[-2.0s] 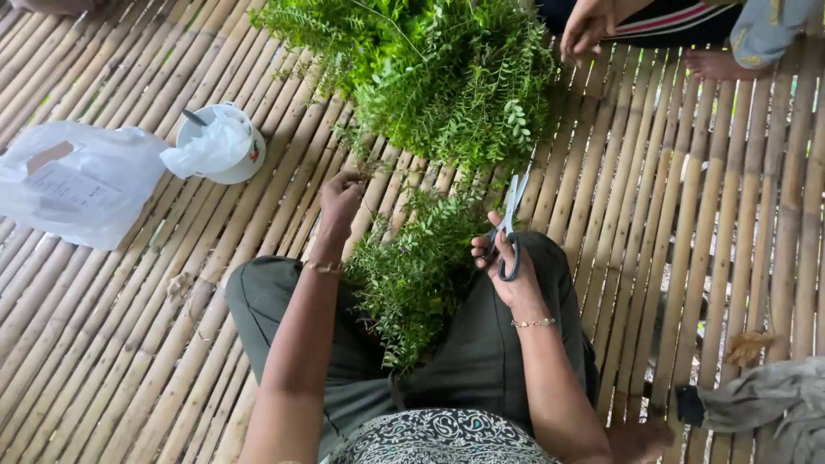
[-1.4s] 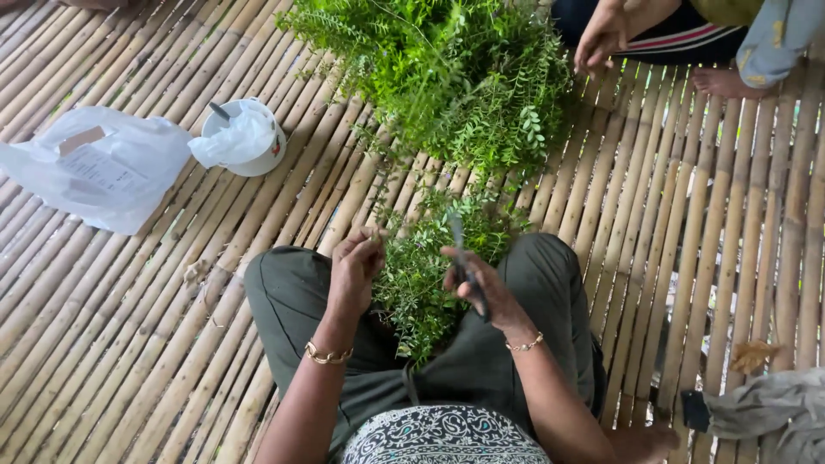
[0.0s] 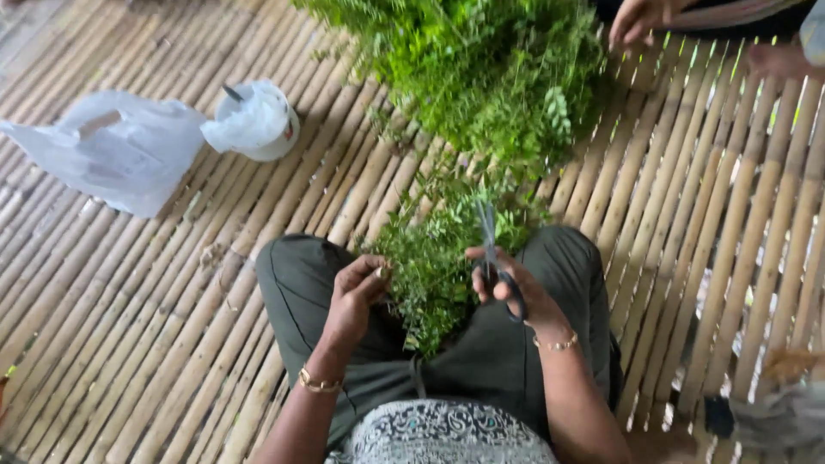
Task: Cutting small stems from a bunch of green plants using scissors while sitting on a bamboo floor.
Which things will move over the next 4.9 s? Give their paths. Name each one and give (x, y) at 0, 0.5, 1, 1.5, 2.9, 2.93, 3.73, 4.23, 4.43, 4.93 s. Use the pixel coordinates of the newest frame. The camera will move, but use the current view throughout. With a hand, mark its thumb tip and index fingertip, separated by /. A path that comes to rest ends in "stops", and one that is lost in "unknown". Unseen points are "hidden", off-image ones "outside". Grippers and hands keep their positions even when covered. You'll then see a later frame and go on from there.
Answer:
black-handled scissors: (492, 260) (489, 257) (485, 260) (484, 265) (475, 264) (476, 264) (473, 295) (492, 255) (499, 253) hidden
leafy green sprig: (432, 258) (445, 276) (444, 283) (438, 291) (448, 266) (449, 265) (444, 266) hidden hidden hidden
left hand: (384, 271)/(387, 269) (406, 282)/(411, 282) (399, 285)/(405, 283) (399, 296)/(403, 292) (424, 263)/(437, 259) (424, 269)/(435, 266) (426, 264)/(431, 264) (458, 217)/(455, 184) (465, 258)/(462, 246) (542, 43)/(546, 41)
right hand: (495, 290)/(468, 250) (494, 283)/(468, 246) (477, 284)/(469, 255) (479, 301)/(469, 256) (468, 290)/(461, 258) (468, 290)/(461, 259) (455, 301)/(446, 281) (502, 280)/(480, 262) (515, 272)/(476, 258) unknown

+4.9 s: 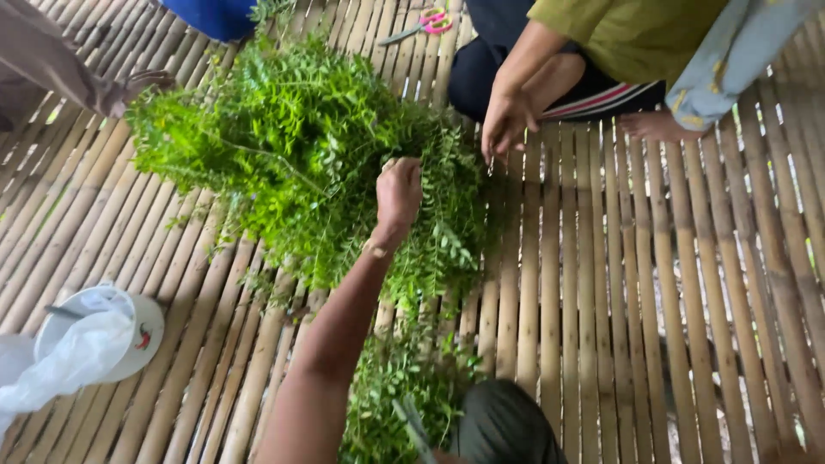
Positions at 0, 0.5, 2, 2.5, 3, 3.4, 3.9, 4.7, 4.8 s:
black-handled scissors: hidden hidden outside outside outside outside outside outside (422, 456)
leafy green sprig: (420, 180) (354, 121) outside outside outside outside hidden hidden hidden
leafy green sprig: hidden hidden hidden hidden hidden hidden hidden (325, 198) (337, 243)
left hand: (414, 173)/(417, 169) (333, 72)/(328, 65) outside outside outside outside (379, 196)/(395, 183) (294, 230)/(299, 218) (287, 258)/(295, 246)

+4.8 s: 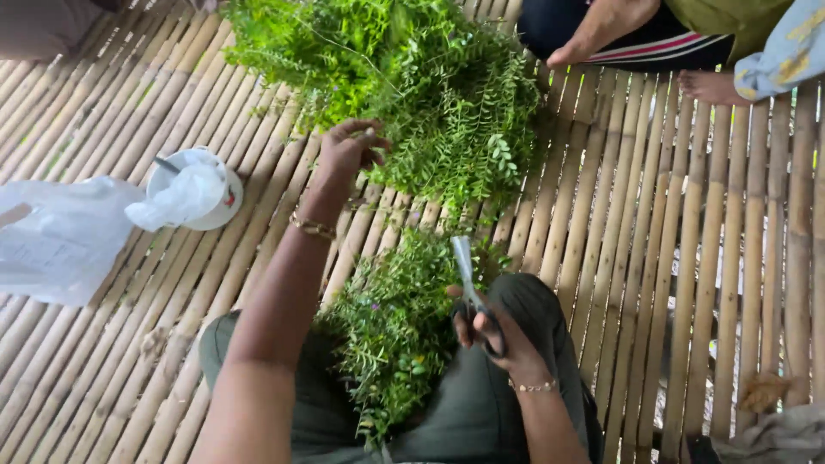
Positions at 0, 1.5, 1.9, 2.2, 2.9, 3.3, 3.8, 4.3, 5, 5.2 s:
black-handled scissors: (470, 296) (459, 345) (450, 345) (447, 340) (523, 287) (460, 345) (445, 367) (481, 384) (463, 357) (459, 351)
leafy green sprig: (419, 129) (437, 306) (423, 331) (400, 336) (460, 376) (408, 352) (409, 344) hidden hidden hidden
leafy green sprig: hidden hidden hidden hidden hidden hidden hidden hidden (493, 60) (467, 33)
left hand: (377, 134)/(383, 127) (370, 338)/(381, 336) (362, 360)/(376, 354) (356, 362)/(370, 358) (458, 423)/(458, 421) (375, 360)/(383, 354) (391, 353)/(394, 352) (393, 262)/(399, 254) (471, 60)/(485, 63) outside
right hand: (480, 320)/(446, 291) (463, 348)/(444, 331) (449, 384)/(436, 336) (444, 372)/(432, 337) (527, 309)/(503, 276) (477, 389)/(443, 333) (441, 401)/(424, 362) (505, 408)/(446, 373) (484, 351)/(448, 342) (478, 360)/(439, 346)

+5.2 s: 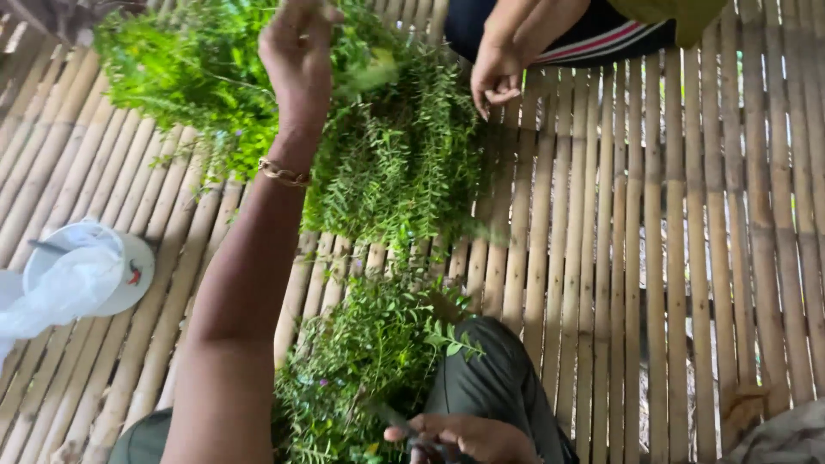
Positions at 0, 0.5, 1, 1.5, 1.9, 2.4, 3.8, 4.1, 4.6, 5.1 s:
black-handled scissors: (415, 438) (425, 378) (404, 396) (412, 390) (403, 394) (395, 432) (427, 414) (425, 403) (427, 400) (411, 399)
leafy green sprig: (367, 64) (358, 344) (351, 434) (359, 420) (326, 425) (347, 423) hidden hidden hidden hidden
leafy green sprig: hidden hidden hidden hidden hidden hidden (352, 94) (353, 126) (362, 142) (347, 347)
left hand: (329, 12)/(332, 22) (305, 332)/(311, 335) (316, 448)/outside (329, 462)/(330, 436) (280, 438)/(284, 426) (323, 435)/(327, 423) (338, 136)/(352, 106) (322, 169)/(337, 170) (316, 163)/(324, 166) (325, 365)/(324, 360)
right hand: (436, 451)/(393, 432) (438, 431)/(406, 363) (406, 437)/(387, 382) (459, 451)/(400, 374) (399, 429)/(385, 386) outside/(369, 427) (449, 426)/(409, 414) (437, 440)/(397, 407) (450, 434)/(398, 401) (422, 443)/(393, 386)

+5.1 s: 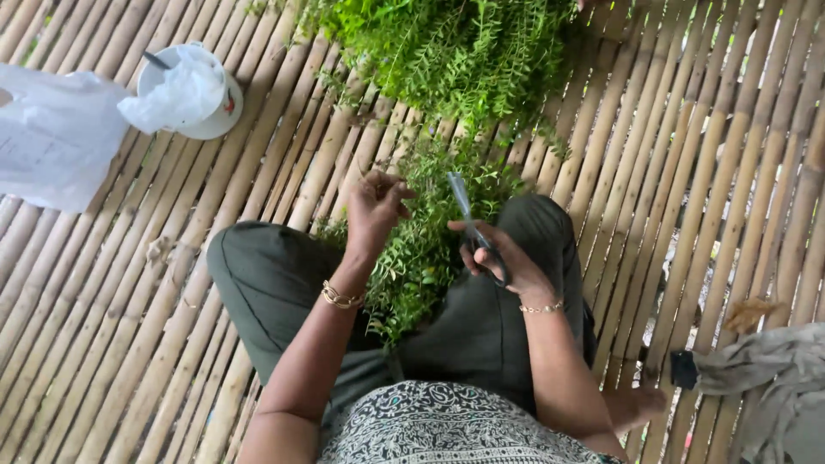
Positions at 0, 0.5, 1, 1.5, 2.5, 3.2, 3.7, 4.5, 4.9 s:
black-handled scissors: (470, 228) (460, 237) (462, 260) (458, 250) (482, 225) (489, 213) (464, 267) (451, 261) (449, 268)
leafy green sprig: (425, 174) (421, 203) (438, 220) (418, 214) hidden hidden hidden hidden hidden
leafy green sprig: hidden hidden hidden hidden outside (439, 142) (428, 214) (416, 229) (422, 232)
left hand: (405, 184)/(403, 182) (400, 215)/(399, 210) (416, 217)/(413, 214) (401, 228)/(388, 229) outside (401, 144)/(400, 143) (385, 241)/(387, 235) (375, 246)/(377, 242) (378, 246)/(382, 240)
right hand: (478, 255)/(452, 223) (463, 267)/(443, 233) (450, 285)/(434, 245) (459, 275)/(441, 244) (486, 252)/(461, 220) (496, 241)/(468, 209) (443, 294)/(441, 240) (439, 291)/(433, 251) (436, 295)/(429, 251)

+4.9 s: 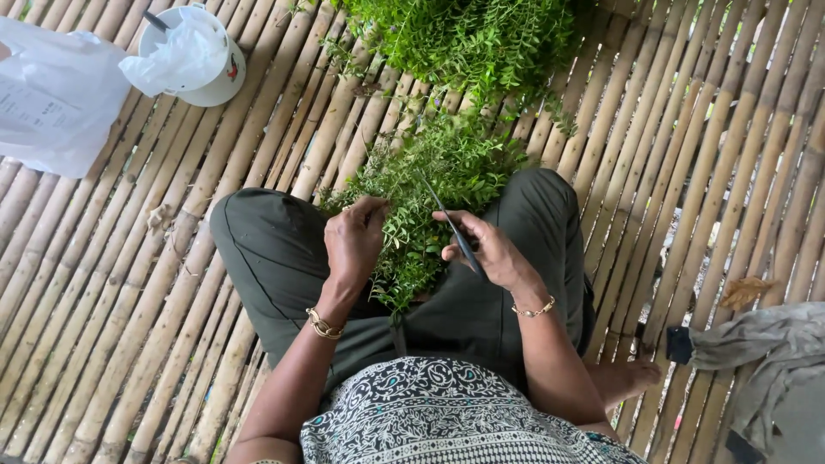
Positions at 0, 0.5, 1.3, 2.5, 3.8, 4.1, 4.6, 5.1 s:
black-handled scissors: (455, 232) (459, 240) (447, 250) (496, 189) (469, 211) (483, 192) (488, 194) (475, 203)
leafy green sprig: (428, 196) (447, 189) (420, 213) hidden hidden hidden hidden hidden
leafy green sprig: hidden hidden hidden (444, 58) (440, 26) (464, 8) (448, 136) (436, 170)
left hand: (384, 209)/(388, 204) (374, 209)/(391, 202) (398, 205)/(396, 208) (425, 87)/(429, 91) (423, 71)/(422, 72) (428, 57)/(436, 62) (409, 153)/(415, 148) (397, 188)/(402, 184)
right hand: (441, 259)/(435, 215) (439, 256)/(434, 218) (432, 273)/(422, 235) (509, 210)/(469, 186) (471, 241)/(463, 205) (496, 219)/(476, 186) (480, 214)/(472, 183) (469, 234)/(460, 198)

